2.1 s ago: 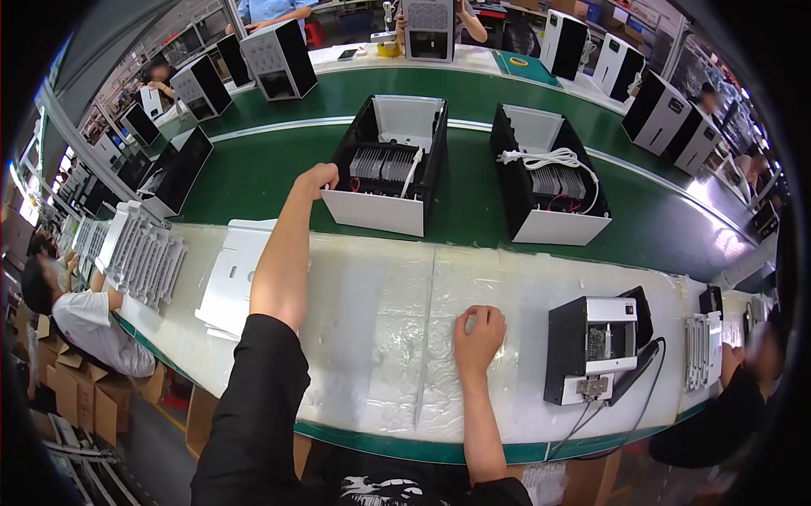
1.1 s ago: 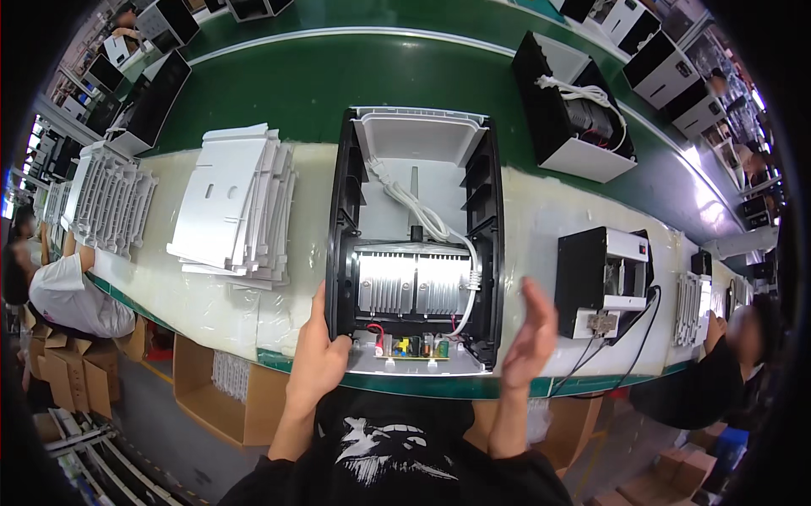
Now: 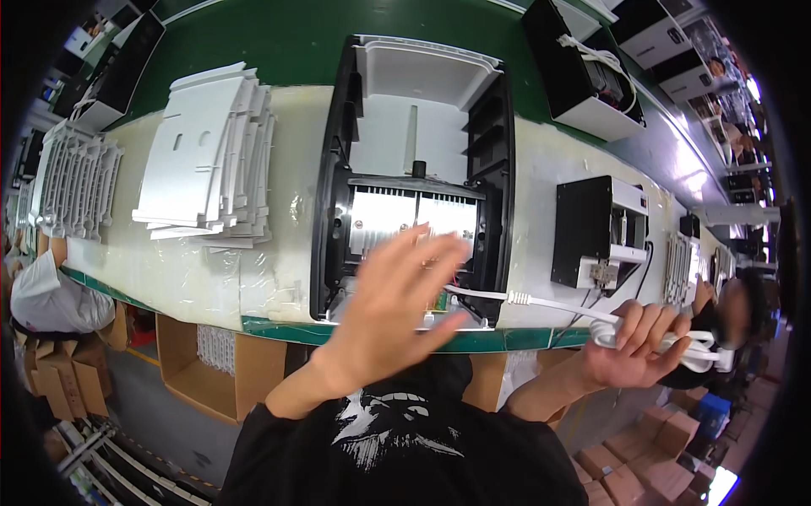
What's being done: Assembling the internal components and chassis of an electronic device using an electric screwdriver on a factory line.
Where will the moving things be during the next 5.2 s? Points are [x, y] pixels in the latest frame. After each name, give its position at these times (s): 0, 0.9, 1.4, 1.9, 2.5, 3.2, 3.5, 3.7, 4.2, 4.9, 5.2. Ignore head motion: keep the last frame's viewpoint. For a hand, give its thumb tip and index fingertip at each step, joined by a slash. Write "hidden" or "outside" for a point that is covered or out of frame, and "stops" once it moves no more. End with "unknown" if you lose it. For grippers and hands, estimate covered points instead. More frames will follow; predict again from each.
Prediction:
white power cord: [621, 331] [529, 313] [516, 315] [510, 323] [492, 329] stops
white plastic divider panel: [188, 148] [188, 148] [188, 148] [188, 148] [188, 148] [192, 137] [368, 210] [430, 287] [430, 132] [417, 138] [414, 139]
left hand: [450, 318]/[459, 248] [472, 319]/[476, 299] [470, 320]/[469, 308] [452, 328]/[470, 313] [381, 254]/[378, 191] [222, 152]/[169, 113] [273, 336]/[357, 168] [418, 280]/[469, 273] [337, 129]/[349, 96] [324, 127]/[336, 102] [318, 124]/[327, 97]
right hand: [684, 345]/[682, 317] [517, 399]/[516, 377] [498, 318]/[511, 337] [493, 320]/[504, 341] [519, 305]/[509, 320] [532, 293]/[522, 300] [536, 309]/[570, 257] [488, 287]/[529, 216] [469, 157]/[497, 134] [468, 166]/[500, 130] [469, 164]/[486, 144]

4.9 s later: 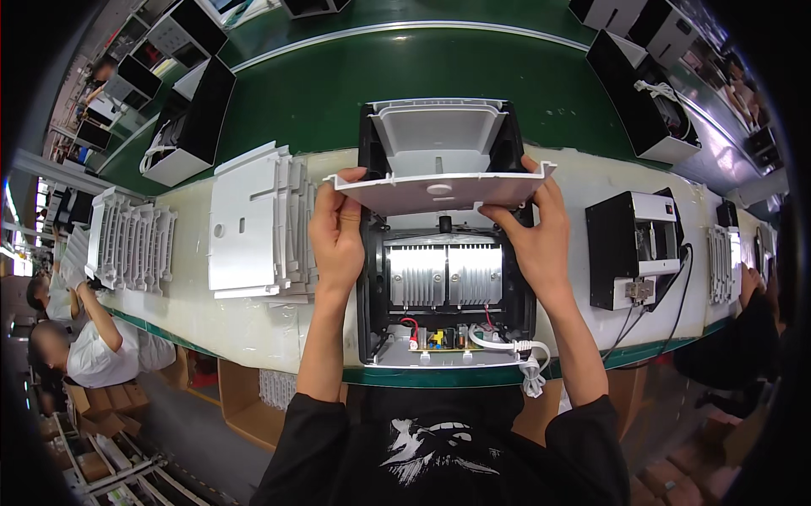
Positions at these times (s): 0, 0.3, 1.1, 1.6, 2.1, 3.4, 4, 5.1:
black and white device chassis: [445, 238] [445, 238] [445, 238] [445, 238] [435, 234] [485, 247] stops
white plastic divider panel: [440, 194] [437, 196] [437, 202] [453, 209] [485, 220] stops
black electric screwdriver: [669, 277] [669, 277] [669, 277] [669, 277] [669, 277] [732, 369] [721, 232] [631, 444]
left hand: [355, 195]/[362, 172] [350, 193]/[353, 168] [355, 202]/[356, 170] [408, 216]/[442, 201] [365, 272]/[347, 213] [416, 303]/[397, 221] [419, 300]/[400, 219] [419, 295]/[402, 216]
right hand: [491, 212]/[516, 171] [491, 211]/[505, 188] [488, 206]/[520, 161] [483, 209]/[487, 205] [701, 246]/[708, 243] [737, 422]/[744, 348] [740, 211]/[726, 190] outside/[692, 418]

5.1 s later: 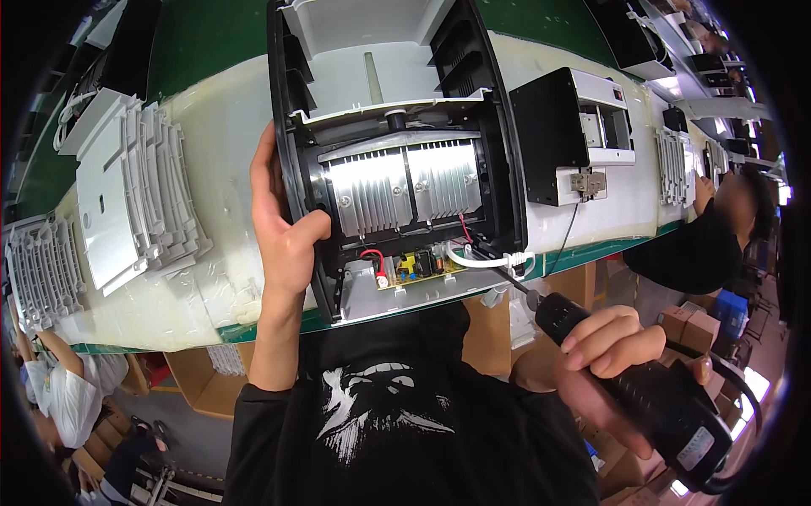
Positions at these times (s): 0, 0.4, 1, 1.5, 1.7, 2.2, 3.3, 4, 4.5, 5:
black and white device chassis: [400, 142] [398, 142] [394, 143] [401, 142] [398, 142] [402, 142] [406, 142] [426, 138] [414, 138] [413, 135]
black electric screwdriver: [634, 383] [616, 363] [607, 327] [656, 383] [710, 409] [718, 307] [703, 161] outside [348, 431] [312, 419]
left hand: [317, 217]/[280, 123] [317, 219]/[279, 125] [313, 224]/[274, 128] [319, 222]/[281, 126] [318, 225]/[278, 125] [319, 230]/[279, 129] [327, 219]/[286, 123] [298, 103]/[297, 75] [301, 102]/[299, 75] [307, 102]/[303, 76]
right hand: [619, 477]/[712, 357] [594, 475]/[693, 368] [616, 451]/[696, 321] [656, 452]/[667, 408] [686, 478]/[706, 442] [708, 388]/[713, 295] [729, 151]/[708, 137] outside [592, 475]/[413, 455] [547, 477]/[385, 444]

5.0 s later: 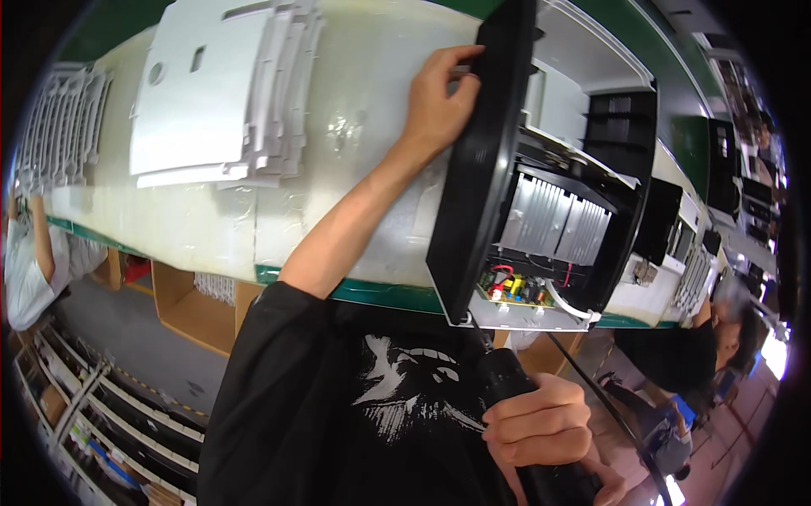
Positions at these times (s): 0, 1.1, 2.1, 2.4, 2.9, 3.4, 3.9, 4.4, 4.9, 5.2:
black and white device chassis: [558, 171] [559, 177] [495, 153] [499, 150] [563, 178] [542, 214] [536, 213] [531, 206] stops
black electric screwdriver: [539, 436] [657, 456] [693, 398] [749, 297] [736, 384] [763, 364] [757, 304] [730, 276] stops
left hand: [469, 78]/[478, 52] [467, 78]/[479, 52] [428, 73]/[431, 65] [434, 75]/[439, 70] [491, 217]/[483, 102] [434, 273]/[452, 148] [431, 271]/[438, 153] [431, 276]/[426, 154] stops
right hand: [598, 482]/[501, 450] [651, 494]/[656, 471] [677, 442]/[719, 393] [761, 305]/[748, 285] unknown

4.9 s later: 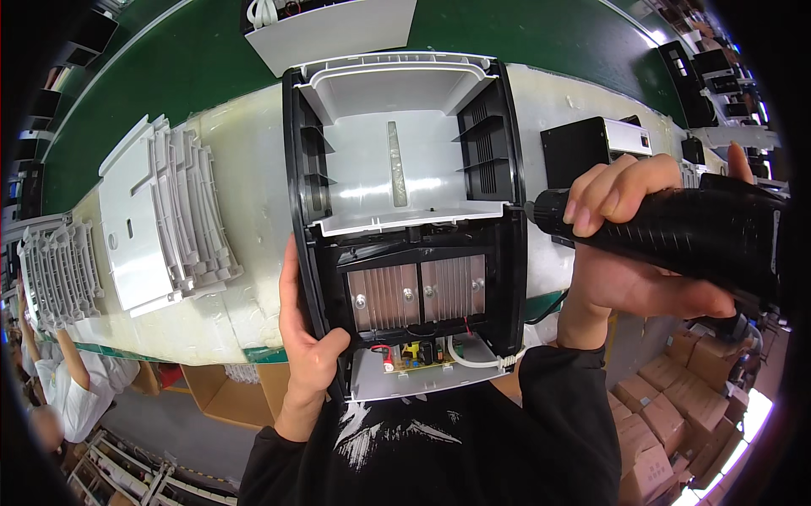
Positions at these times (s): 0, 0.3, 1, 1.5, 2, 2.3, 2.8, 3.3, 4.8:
black and white device chassis: [411, 238] [413, 235] [420, 232] [415, 231] [424, 224] [424, 219] [425, 214] [424, 211] [433, 211]
black electric screwdriver: [665, 228] [665, 219] [666, 209] [659, 196] [659, 191] [652, 177] [639, 166] [645, 157] [723, 163]
left hand: [336, 332]/[298, 235] [337, 333]/[298, 235] [339, 331]/[299, 234] [341, 328]/[300, 233] [345, 323]/[304, 228] [349, 321]/[307, 225] [349, 315]/[308, 220] [349, 310]/[308, 215] [341, 315]/[296, 223]
right hand: [718, 367]/[735, 143] [729, 343]/[733, 128] [735, 314]/[712, 109] [739, 311]/[720, 105] [725, 299]/[709, 101] [726, 276]/[698, 93] [716, 251]/[679, 88] [712, 243]/[662, 79] [752, 173]/[720, 138]

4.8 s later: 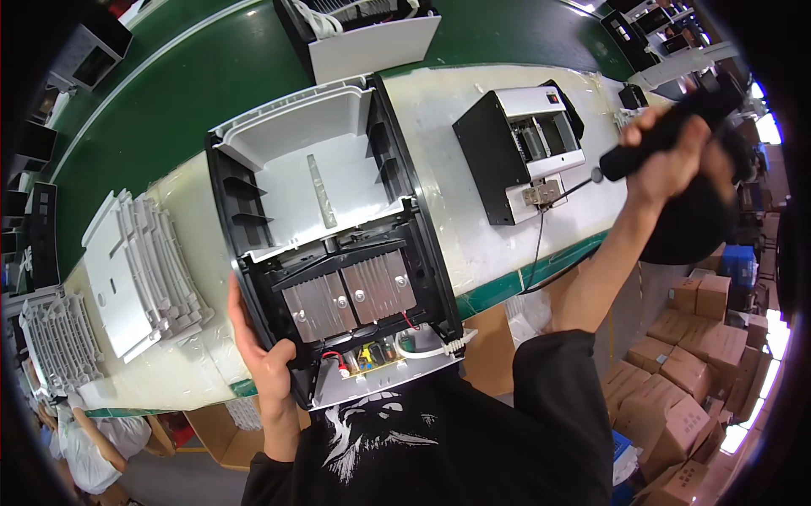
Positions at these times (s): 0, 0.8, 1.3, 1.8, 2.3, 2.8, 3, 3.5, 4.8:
black and white device chassis: [333, 253] [311, 276] [313, 277] [277, 305] [276, 309] [276, 309] [289, 291] [322, 276] [322, 241]
black electric screwdriver: [668, 129] [676, 159] hidden hidden hidden hidden hidden [41, 207] [68, 258]
left hand: [285, 348]/[239, 273] [296, 323]/[251, 243] [294, 323]/[252, 243] [285, 274]/[244, 242] [284, 271]/[273, 268] [278, 299]/[234, 258] [294, 306]/[244, 259] [292, 326]/[239, 265] [292, 337]/[266, 285]

